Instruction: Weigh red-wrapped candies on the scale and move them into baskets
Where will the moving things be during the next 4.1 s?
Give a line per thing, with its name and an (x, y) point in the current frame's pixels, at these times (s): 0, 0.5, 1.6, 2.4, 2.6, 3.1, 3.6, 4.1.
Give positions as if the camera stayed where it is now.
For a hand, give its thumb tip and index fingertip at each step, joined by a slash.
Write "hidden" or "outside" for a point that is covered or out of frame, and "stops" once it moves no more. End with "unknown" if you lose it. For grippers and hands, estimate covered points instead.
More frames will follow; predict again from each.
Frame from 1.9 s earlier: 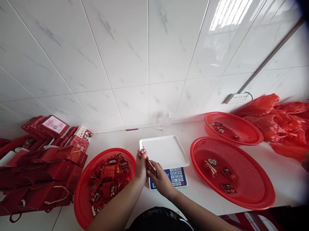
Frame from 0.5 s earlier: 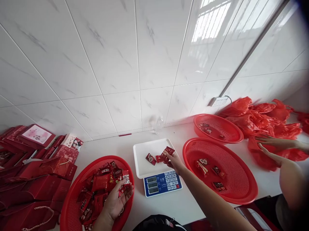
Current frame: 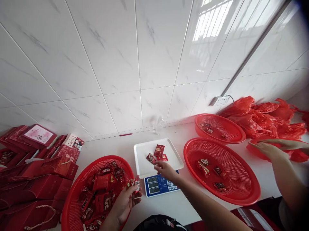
red oval mesh basket: (220, 128) (220, 128) (220, 128) (220, 128) (220, 128) (220, 128) (220, 128) (239, 172)
red and white candy packet: (136, 187) (148, 190) (143, 181) (136, 190) (142, 189) (132, 198) (150, 191) (161, 195)
long red wrapped candy: hidden (147, 181) (153, 170) (158, 165) stops
left hand: (139, 185)/(138, 185) (153, 183)/(153, 185) (149, 176)/(148, 177) (133, 179)/(142, 181) (139, 179)/(148, 183) (131, 186)/(137, 187) (145, 179)/(155, 183) (156, 183)/(164, 187)
right hand: (154, 166)/(153, 164) (154, 184)/(154, 182) (155, 169)/(157, 169) (174, 170)/(172, 168) (160, 161)/(160, 153) (158, 160)/(157, 154) (193, 176)/(189, 168) (202, 177)/(198, 169)

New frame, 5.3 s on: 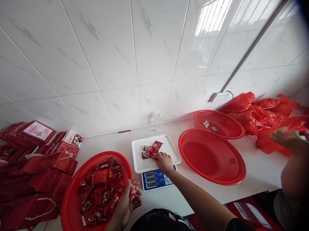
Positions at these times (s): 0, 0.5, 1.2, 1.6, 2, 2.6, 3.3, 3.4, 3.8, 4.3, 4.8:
dark red patterned candy: (146, 155) (146, 155) (146, 155) (146, 155) (146, 155) (170, 150) hidden hidden hidden hidden hidden
square red candy packet: (157, 146) (157, 146) (157, 146) (178, 136) (189, 147) stops
red and white candy packet: (133, 191) (131, 188) (133, 184) (131, 182) (132, 179) (132, 187) (155, 160) (155, 148) stops
long red wrapped candy: (154, 157) (161, 158) hidden hidden hidden hidden hidden hidden hidden hidden hidden
left hand: (131, 180)/(139, 184) (132, 177)/(138, 181) (132, 175)/(139, 179) (129, 174)/(136, 177) (132, 172)/(138, 175) (132, 177)/(137, 179) (136, 176)/(131, 165) (123, 182)/(120, 174) (118, 200)/(118, 182) (123, 194)/(125, 177) (120, 180)/(119, 179)
right hand: (156, 160)/(155, 155) (170, 153)/(169, 150) (159, 152)/(156, 147) (179, 141)/(177, 137) (152, 154)/(151, 145) (169, 152)/(167, 151) (157, 159)/(162, 152) (160, 158)/(166, 150) (159, 169)/(161, 162) (160, 172)/(160, 167) (160, 176)/(160, 173)

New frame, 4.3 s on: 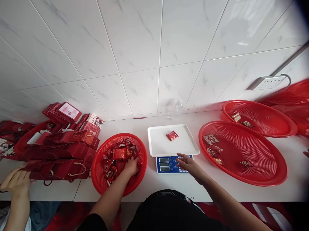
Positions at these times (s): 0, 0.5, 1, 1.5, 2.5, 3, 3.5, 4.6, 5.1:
bright red candy packet: hidden hidden hidden hidden (161, 157) (164, 164) (170, 173) (175, 171) (167, 170)
left hand: (138, 171)/(140, 158) (136, 159)/(135, 158) (164, 156)/(164, 156) (170, 140)/(168, 139) (167, 149)/(163, 146) (167, 163)/(163, 151) (141, 158)/(141, 157) (165, 142)/(163, 136) unknown
right hand: (177, 158)/(176, 154) (176, 162)/(175, 159) (164, 155)/(160, 152) (178, 146)/(180, 140) (177, 145)/(177, 147) (167, 163)/(163, 163) (171, 171)/(173, 178) (176, 170)/(177, 176) (169, 172)/(168, 175)

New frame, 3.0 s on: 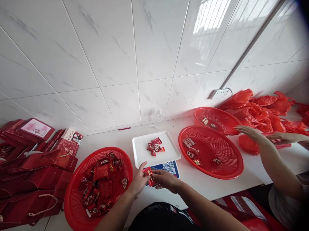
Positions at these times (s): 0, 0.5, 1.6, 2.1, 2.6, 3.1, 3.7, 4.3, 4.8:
bright red candy packet: (149, 176) (156, 185) (160, 182) (152, 183) (155, 172) (124, 169) hidden hidden hidden
left hand: (151, 175)/(147, 162) (126, 174)/(126, 172) (147, 153)/(146, 147) unknown
right hand: (151, 174)/(148, 176) (156, 183)/(158, 190) (161, 181)/(162, 187) (154, 184)/(154, 188) (157, 172)/(157, 177) (153, 175)/(155, 179) (149, 152)/(153, 141) (164, 139)/(160, 135) (184, 145)/(188, 139)

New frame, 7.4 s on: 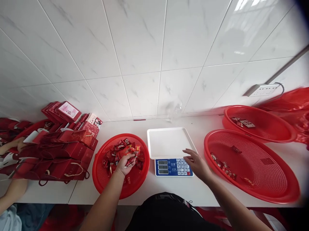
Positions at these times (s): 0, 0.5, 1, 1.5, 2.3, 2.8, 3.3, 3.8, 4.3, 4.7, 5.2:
small orange-red candy: hidden (165, 150) (177, 139) stops
red and white candy packet: hidden hidden hidden (166, 157) (167, 137) stops
red candy packet with gold lettering: hidden hidden hidden hidden hidden hidden hidden (163, 165) (173, 151) stops
left hand: (135, 155)/(133, 151) (161, 156)/(160, 147) (171, 146)/(167, 144) (162, 147)/(159, 144) (136, 166)/(136, 164) (140, 167)/(137, 160) (131, 161)/(131, 162) (165, 176)/(162, 176) (153, 167)/(153, 165) (156, 168)/(155, 166) (136, 156)/(138, 148)
right hand: (184, 156)/(182, 152) (165, 146)/(165, 144) (172, 146)/(169, 145) (171, 151)/(171, 146) (172, 154)/(169, 148) (173, 163)/(170, 157) (175, 165)/(173, 161) (164, 160)/(163, 158) (172, 149)/(171, 142) (160, 166)/(154, 165) (170, 168)/(166, 167)

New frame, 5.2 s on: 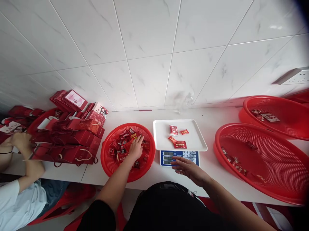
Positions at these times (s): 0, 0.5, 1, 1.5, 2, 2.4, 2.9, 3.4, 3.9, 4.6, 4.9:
red and yellow candy packet: (135, 137) (151, 130) (166, 131) stops
small red wrapped candy: hidden hidden hidden hidden hidden hidden (146, 137) (169, 136) (174, 134) stops
left hand: (141, 147)/(144, 138) (148, 131)/(149, 131) (170, 143)/(168, 134) (143, 147)/(145, 146) (143, 155)/(140, 146) (144, 156)/(143, 153) (146, 140)/(147, 144) (170, 135)/(171, 132) (153, 154)/(153, 141) (152, 161)/(149, 151) (150, 165)/(147, 155)
right hand: (176, 160)/(172, 158) (179, 159)/(177, 159) (184, 150)/(182, 147) (180, 143)/(179, 139) (178, 156)/(176, 152) (181, 164)/(178, 160) (181, 166)/(177, 161) (192, 171)/(188, 166) (209, 171)/(204, 165) (221, 146)/(216, 143) (211, 143)/(205, 140)

